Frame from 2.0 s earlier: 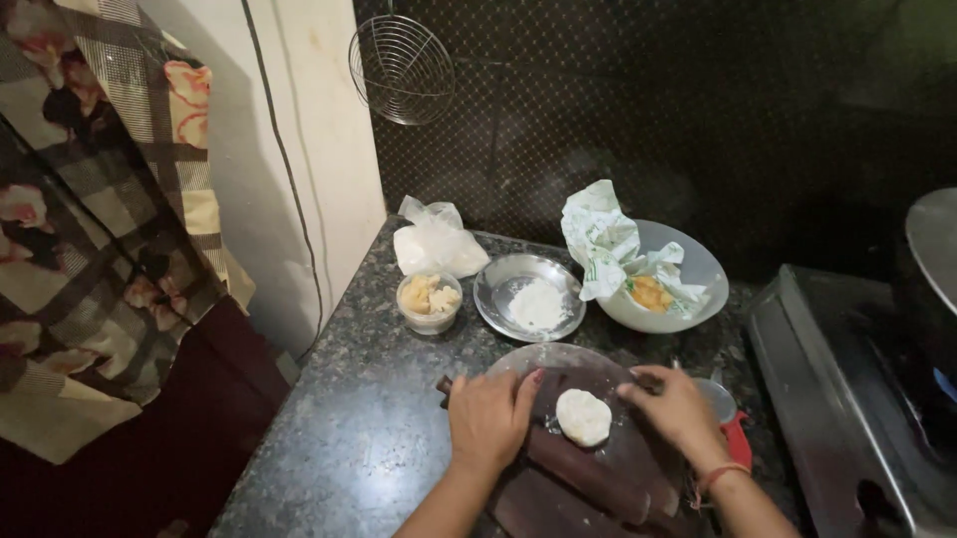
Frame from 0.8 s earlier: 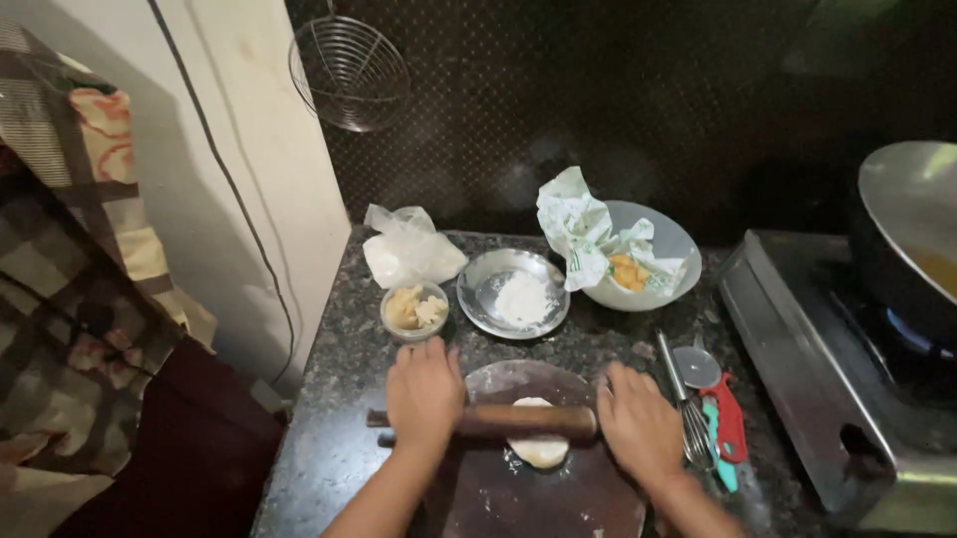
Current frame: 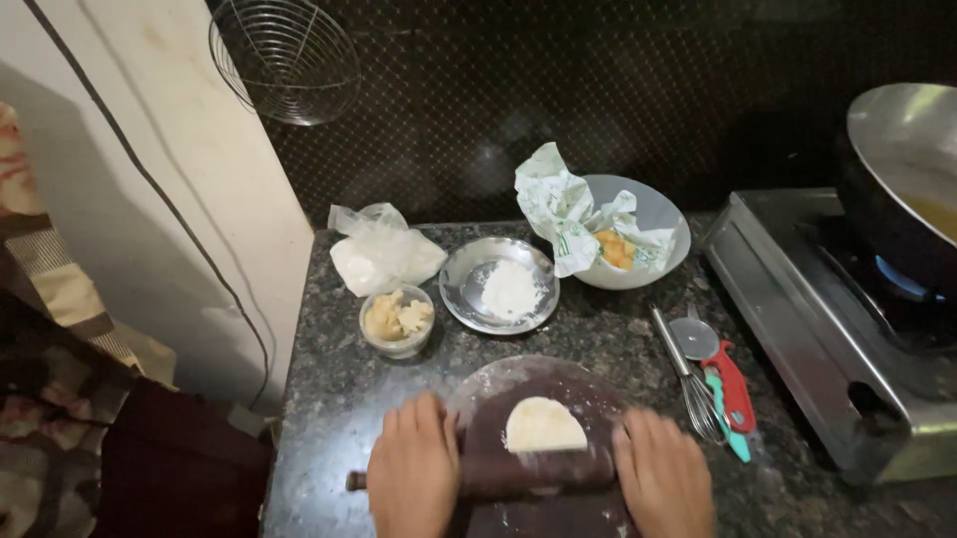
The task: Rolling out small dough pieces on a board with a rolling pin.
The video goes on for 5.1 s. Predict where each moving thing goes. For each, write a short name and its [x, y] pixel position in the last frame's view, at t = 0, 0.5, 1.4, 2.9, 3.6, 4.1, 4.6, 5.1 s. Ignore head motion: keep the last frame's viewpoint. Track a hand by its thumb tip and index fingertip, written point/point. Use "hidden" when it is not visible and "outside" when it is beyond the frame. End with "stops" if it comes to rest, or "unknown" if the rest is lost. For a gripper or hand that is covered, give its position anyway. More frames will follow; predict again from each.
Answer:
dark wooden rolling pin: [532, 472] [523, 431] [529, 438] [559, 461] [557, 441] [564, 488] [543, 395] [548, 428]
flat round piece of dough: [546, 441] [543, 437] [550, 428] [561, 453] [564, 444] [566, 456] [565, 445] [568, 444]
left hand: [453, 417]/[433, 411] [454, 368]/[434, 381] [462, 401]/[434, 413] [474, 418]/[457, 429] [485, 390]/[455, 394] [481, 461]/[458, 453] [477, 337]/[463, 357] [476, 387]/[449, 392]
right hand: [619, 436]/[627, 420] [594, 386]/[605, 378] [601, 390]/[608, 383] [634, 405]/[644, 398] [639, 398]/[648, 398] [654, 460]/[662, 455] [610, 337]/[624, 325] [620, 380]/[631, 370]

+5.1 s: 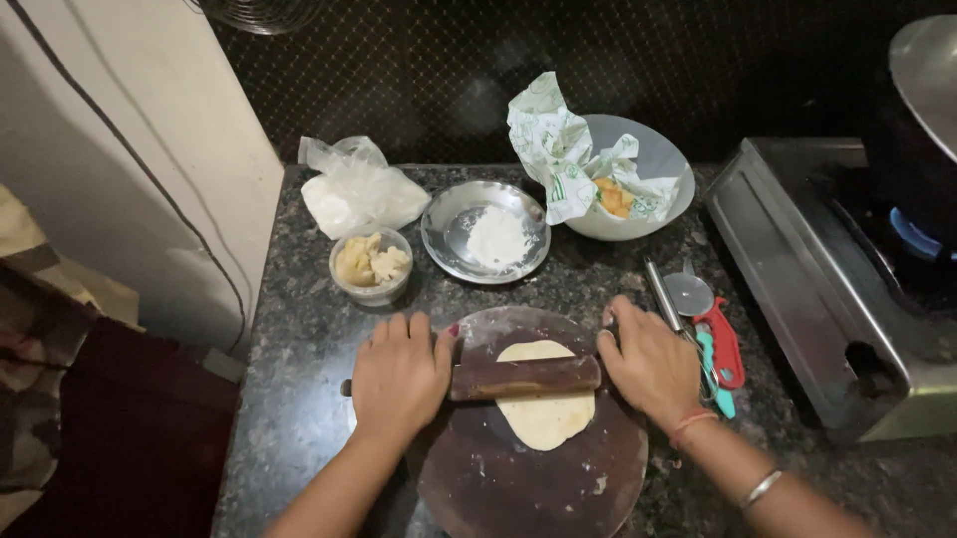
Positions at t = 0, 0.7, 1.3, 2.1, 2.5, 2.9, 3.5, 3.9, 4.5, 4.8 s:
dark wooden rolling pin: [525, 378] [524, 433] [545, 414] [528, 370] [521, 406] [527, 459] [547, 481] [537, 364] [525, 386] [529, 419]
flat round piece of dough: [544, 395] [535, 404] [536, 387] [531, 376] [526, 381] [522, 387] [531, 389] stops
left hand: [450, 334]/[422, 338] [445, 407]/[410, 447] [455, 372]/[434, 399] [436, 317]/[425, 322] [436, 365]/[416, 369] [438, 425]/[408, 469] [445, 436]/[424, 471] [449, 286]/[433, 306] [439, 324]/[415, 336] [432, 374]/[404, 377]
right hand: [604, 331]/[616, 321] [559, 374]/[569, 347] [620, 366]/[633, 365] [596, 313]/[613, 311] [605, 367]/[619, 373] [549, 370]/[565, 345] [598, 427]/[613, 420] [610, 311]/[625, 311] [604, 347]/[619, 347] [616, 390]/[630, 388]

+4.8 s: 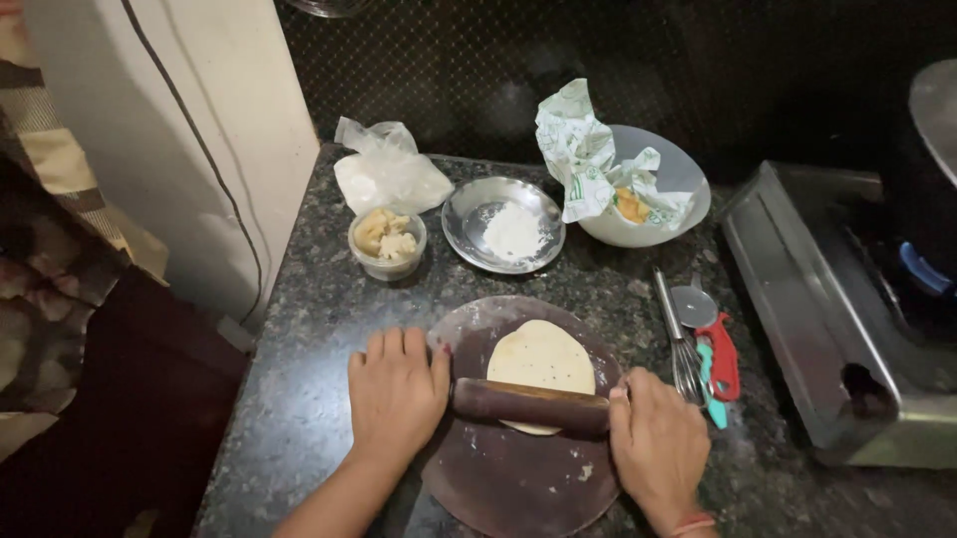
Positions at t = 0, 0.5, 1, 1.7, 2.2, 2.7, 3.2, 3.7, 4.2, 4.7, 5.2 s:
dark wooden rolling pin: [531, 407] [526, 446] [553, 481] [537, 340] [521, 393] [515, 448] [550, 508] [536, 364] [525, 363] [504, 405] [543, 485]
flat round piece of dough: [540, 377] [531, 385] [523, 394] [537, 384] [525, 380] [520, 393] [527, 393] [541, 388] [542, 387] [527, 379] [527, 392]
left hand: [446, 353]/[419, 353] [429, 420]/[399, 461] [455, 425]/[427, 466] [461, 274]/[447, 285] [428, 343]/[411, 341] [420, 426]/[388, 467] [442, 447]/[410, 486] [445, 290]/[432, 304] [439, 298]/[422, 306] [403, 364]/[383, 386] [432, 423]/[401, 465]
right hand: [616, 390]/[628, 391] [562, 358]/[584, 333] [589, 417]/[611, 400] [610, 298]/[626, 299] [608, 373]/[617, 381] [582, 389]/[588, 368] [564, 397]/[578, 399] [618, 322]/[631, 321] [603, 320]/[616, 318] [593, 381]/[599, 382] [534, 366]/[548, 345]

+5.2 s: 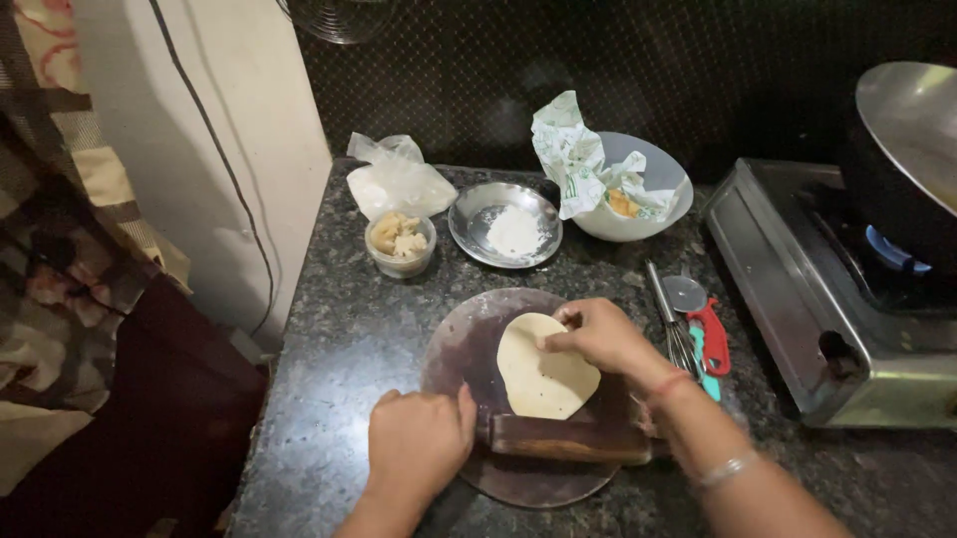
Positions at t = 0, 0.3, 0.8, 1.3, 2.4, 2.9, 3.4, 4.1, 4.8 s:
dark wooden rolling pin: [570, 441] [582, 422] [557, 326] [551, 351] [544, 418] [580, 460] [549, 348] [542, 357] [535, 415]
left hand: [468, 392]/[442, 432] [475, 381]/[456, 420] [473, 252]/[462, 263] [469, 301]/[446, 296] [447, 410]/[426, 440] [474, 425]/[453, 455] [455, 293]/[441, 299] [463, 313]/[441, 312] [443, 395]/[418, 423]
right hand: [552, 345]/[563, 327] [619, 385]/[632, 371] [625, 281]/[639, 286] [621, 311]/[631, 328] [579, 351]/[596, 326] [580, 354]/[590, 345] [612, 300]/[622, 288] [605, 318]/[614, 306] [607, 379]/[609, 367]

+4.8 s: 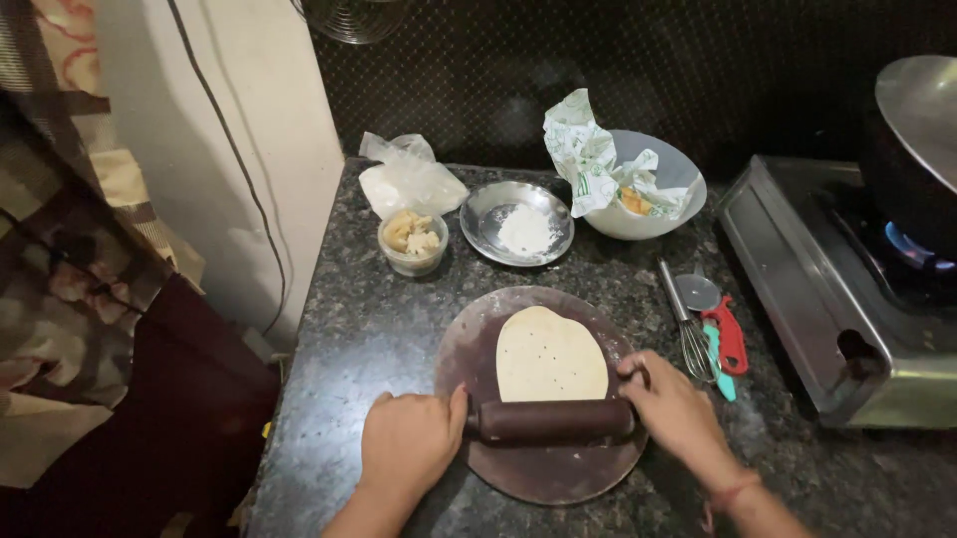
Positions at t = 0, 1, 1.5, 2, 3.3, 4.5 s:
dark wooden rolling pin: [555, 420] [563, 394] [565, 333] [548, 383] [560, 393] [542, 388]
left hand: [462, 396]/[437, 425] [463, 346]/[447, 363] [499, 268]/[487, 271] [471, 344]/[444, 341] [471, 362]/[449, 395] [462, 349]/[439, 352]
right hand: [628, 386]/[630, 373] [644, 359]/[648, 348] [629, 284]/[642, 278] [625, 351]/[633, 351] [634, 365]/[642, 369] [628, 360]/[636, 359]

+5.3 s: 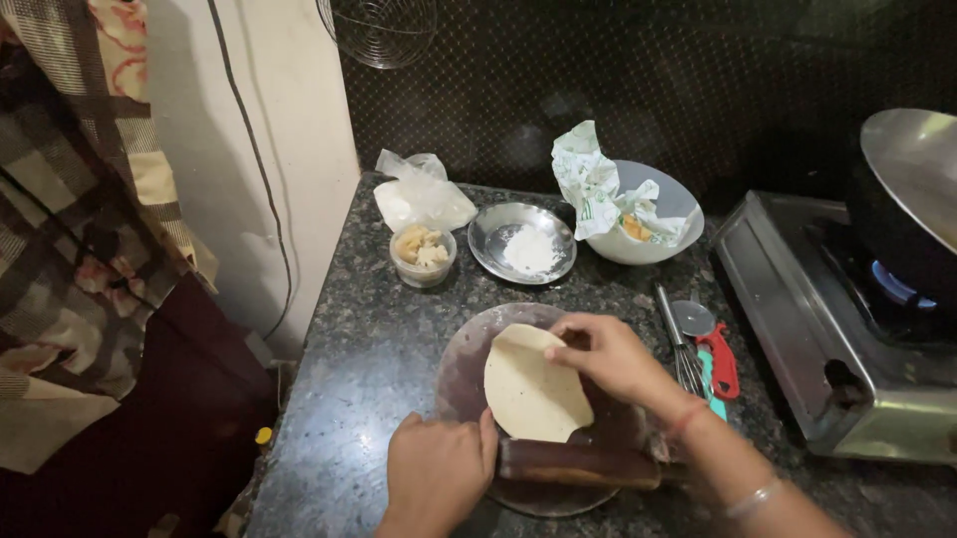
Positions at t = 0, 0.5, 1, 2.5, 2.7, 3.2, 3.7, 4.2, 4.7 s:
dark wooden rolling pin: [579, 465] [575, 426] [566, 341] [577, 482] [591, 480] [559, 373] [554, 334] [537, 386] [548, 428]
flat round piece of dough: [535, 384] [560, 376] [564, 379] [544, 386] [556, 347] [549, 360] [552, 361] [545, 360] [536, 362]
left hand: [492, 418]/[467, 462] [487, 386]/[471, 415] [521, 270]/[505, 283] [491, 426]/[465, 465] [502, 420]/[475, 454] [480, 315]/[469, 331] [508, 267]/[490, 276] [472, 343]/[451, 348] [476, 385]/[441, 423]
right hand: [548, 356]/[549, 346] [640, 394]/[646, 400] [625, 296]/[641, 301] [558, 355]/[558, 338] [602, 345]/[607, 337] [629, 339]/[643, 344] [617, 295]/[629, 299] [610, 366]/[619, 374] [551, 328]/[570, 307]

